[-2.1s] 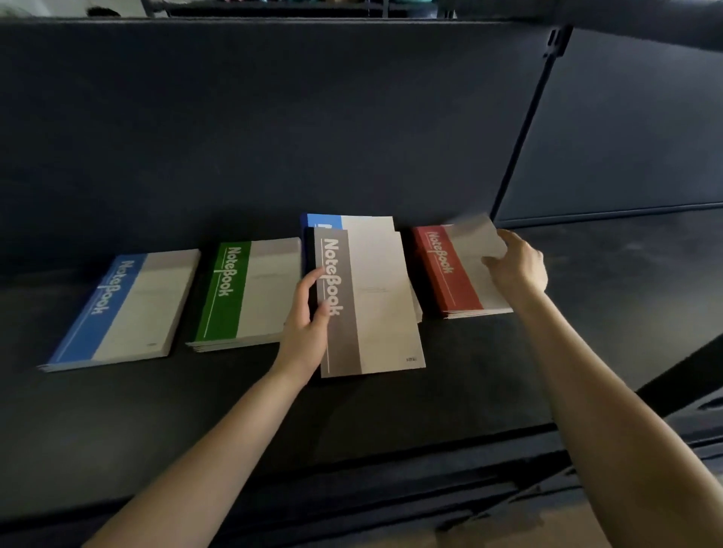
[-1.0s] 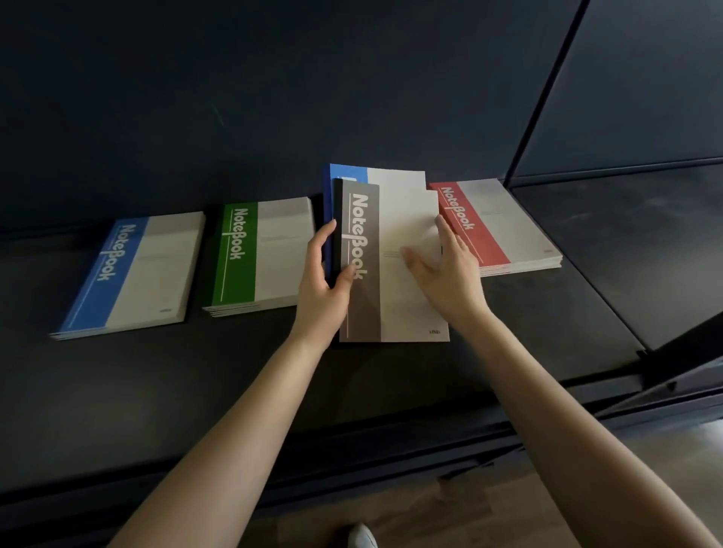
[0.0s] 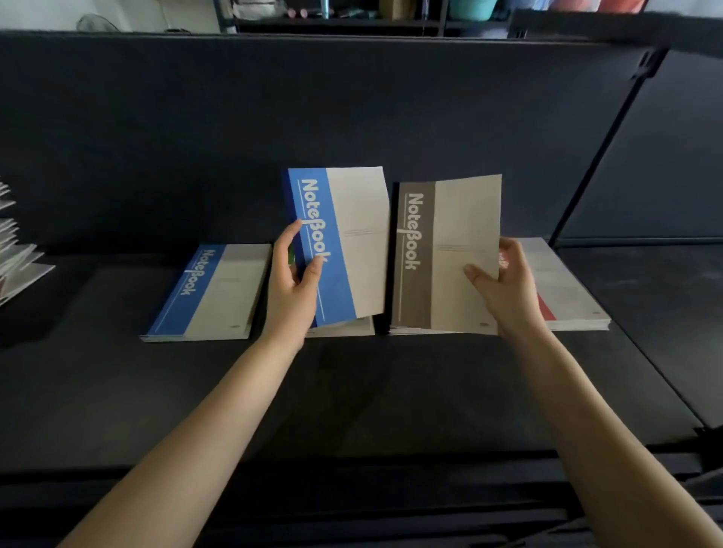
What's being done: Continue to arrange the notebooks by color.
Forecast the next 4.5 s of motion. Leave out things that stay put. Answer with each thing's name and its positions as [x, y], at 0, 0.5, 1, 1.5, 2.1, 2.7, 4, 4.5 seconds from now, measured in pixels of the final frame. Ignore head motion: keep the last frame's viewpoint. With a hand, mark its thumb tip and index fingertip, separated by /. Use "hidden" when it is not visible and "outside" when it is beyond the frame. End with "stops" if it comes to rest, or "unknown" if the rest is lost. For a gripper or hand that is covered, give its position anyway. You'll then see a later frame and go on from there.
gray and white notebook: [446, 255] [423, 276] [418, 278] [430, 275] [438, 280] stops
blue and white notebook: [337, 243] [311, 269] [303, 271] [272, 276] [266, 283] [193, 282] [98, 292] [98, 292]
left hand: [316, 253]/[299, 224] [284, 277]/[267, 251] [277, 276]/[261, 252] [248, 280]/[228, 256] [243, 285]/[225, 260] [140, 322]/[137, 286] outside outside
right hand: [468, 260]/[487, 239] [444, 268]/[450, 236] [437, 278]/[426, 265] [372, 314]/[367, 290] [340, 260]/[347, 239] [250, 271]/[281, 226] outside outside

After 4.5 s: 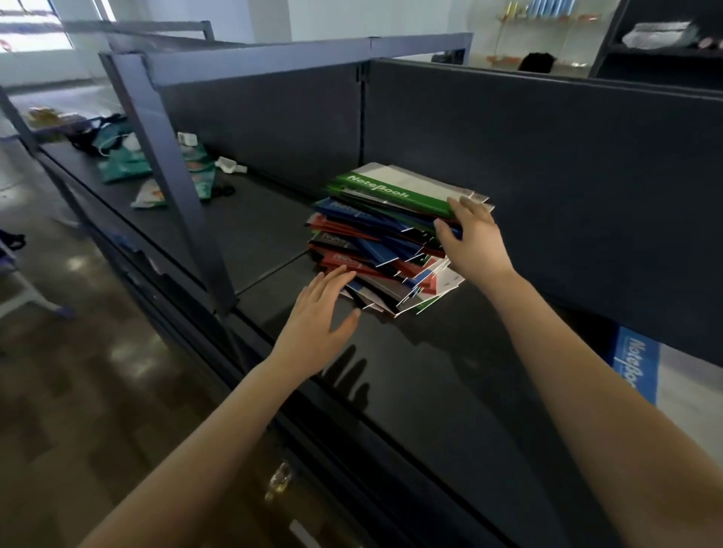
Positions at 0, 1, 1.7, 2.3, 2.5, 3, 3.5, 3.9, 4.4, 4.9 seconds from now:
green and white notebook: [404, 188] [413, 188] [410, 247] [398, 284] [409, 308] [511, 324] outside outside outside outside
red and white notebook: hidden hidden hidden [383, 367] [384, 391] [469, 413] [606, 498] [679, 533] outside outside
gray and white notebook: hidden hidden hidden [380, 379] [387, 403] [474, 433] [625, 543] outside [712, 535] [719, 527]
left hand: [358, 308]/[353, 267] [365, 332]/[363, 288] [396, 275]/[369, 222] [359, 319]/[329, 248] [360, 334]/[337, 262] [455, 354]/[447, 294] [622, 436]/[622, 357] [690, 441]/[691, 384] [681, 395]/[667, 343] [683, 393]/[670, 342]
right hand: [437, 219]/[451, 196] [438, 202]/[459, 227] [399, 297]/[428, 311] [417, 314]/[452, 291] [421, 320]/[448, 304] [547, 346]/[563, 325] outside outside outside outside

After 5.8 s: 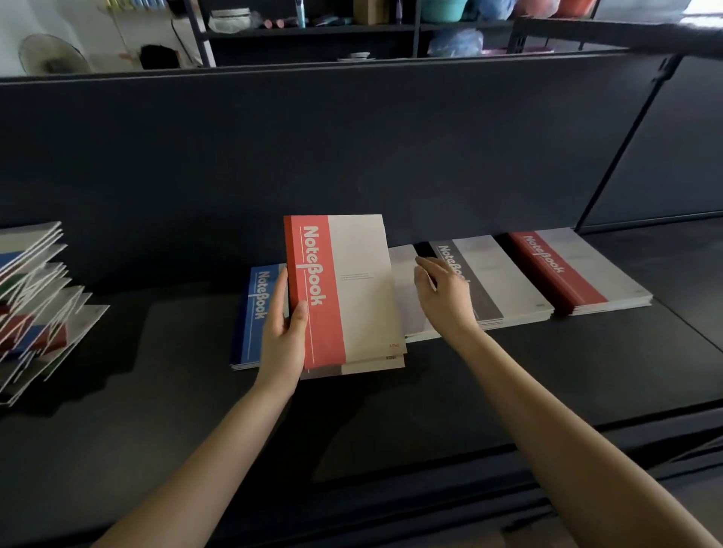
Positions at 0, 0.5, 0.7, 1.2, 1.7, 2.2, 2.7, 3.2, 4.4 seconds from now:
red and white notebook: [345, 290] [467, 260] [518, 245] [585, 243] [568, 266] [564, 267] [572, 265] stops
gray and white notebook: [359, 367] [479, 337] [511, 323] [521, 267] [504, 274] [508, 272] [492, 276] stops
left hand: [311, 291]/[291, 265] [448, 269]/[413, 235] [492, 255]/[450, 228] [499, 261]/[471, 231] [477, 271]/[450, 244] [485, 274]/[473, 246] [479, 285]/[478, 259] [547, 301]/[507, 267] [540, 311]/[507, 268]
right hand: [416, 268]/[416, 258] [486, 281]/[498, 272] [536, 267]/[537, 261] [614, 253]/[621, 254] [598, 270]/[616, 252] [587, 267]/[589, 268] [580, 270]/[592, 262] [561, 266]/[568, 257] [573, 259]/[567, 265]

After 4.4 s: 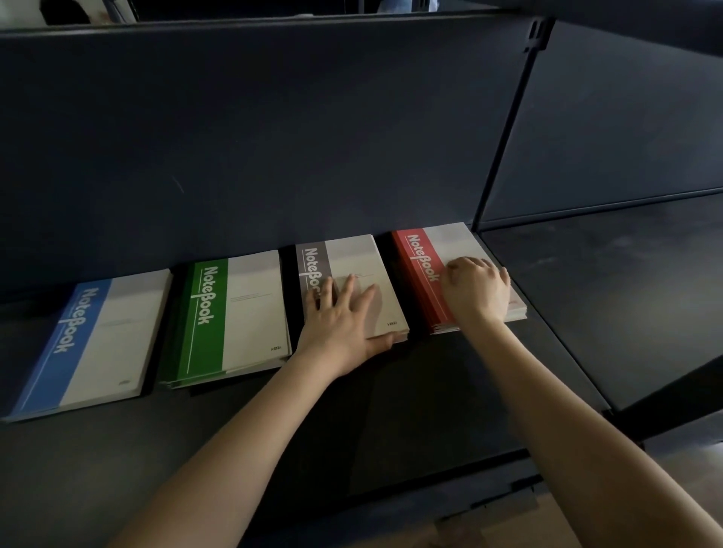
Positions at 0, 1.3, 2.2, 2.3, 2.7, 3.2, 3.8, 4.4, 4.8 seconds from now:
left hand: [397, 332]/[373, 278] outside outside outside outside outside outside outside outside
right hand: [448, 266]/[447, 271] outside outside outside outside outside outside outside outside

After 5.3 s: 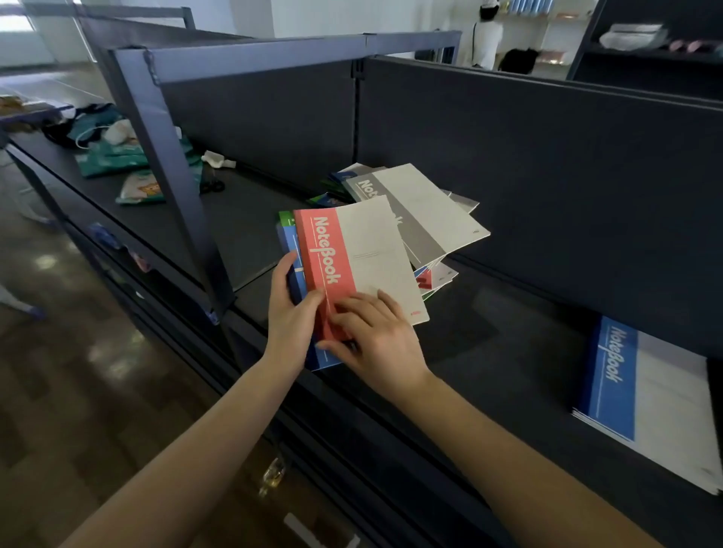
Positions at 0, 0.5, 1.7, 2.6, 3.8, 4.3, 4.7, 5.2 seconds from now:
blue and white notebook: [316, 356] [333, 363] [577, 454] outside outside outside outside outside
green and white notebook: [286, 218] [258, 234] [482, 259] outside outside outside outside outside
red and white notebook: [361, 266] [334, 284] [553, 340] outside outside outside stops
gray and white notebook: [418, 212] [419, 209] [430, 199] stops
left hand: [320, 284]/[299, 253] [295, 301]/[273, 267] [520, 349]/[505, 302] outside outside outside outside outside
right hand: [323, 336]/[336, 320] [405, 254]/[411, 249] [645, 313]/[590, 325] outside outside outside outside outside

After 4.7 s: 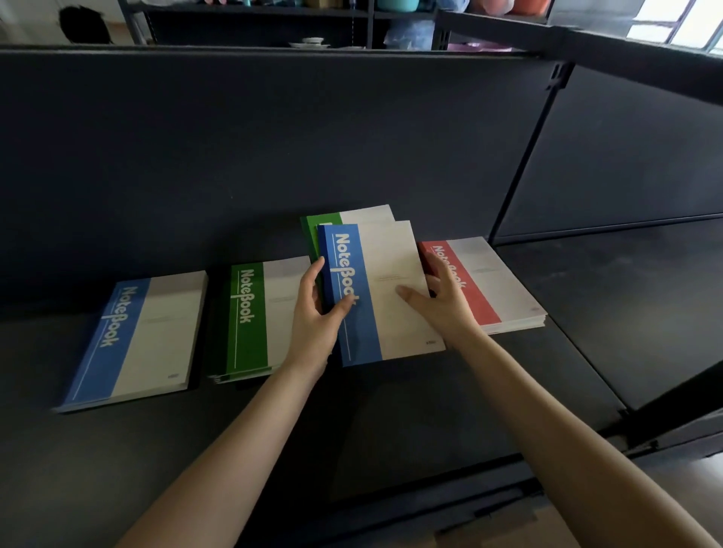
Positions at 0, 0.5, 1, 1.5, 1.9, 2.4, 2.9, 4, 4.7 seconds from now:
blue and white notebook: [382, 292] [274, 291] outside outside stops
green and white notebook: [345, 216] [261, 202] [43, 300] outside [125, 311] [285, 305] [285, 299] stops
left hand: [353, 294]/[324, 257] [250, 283]/[233, 249] outside outside [21, 349]/outside [190, 344]/[190, 313] [187, 355]/[193, 317] outside outside
right hand: [397, 285]/[423, 253] [334, 284]/[356, 261] [193, 290]/[219, 255] [171, 334]/[155, 271] [104, 329]/[153, 281] [282, 308]/[304, 262] [286, 314]/[292, 314] outside outside

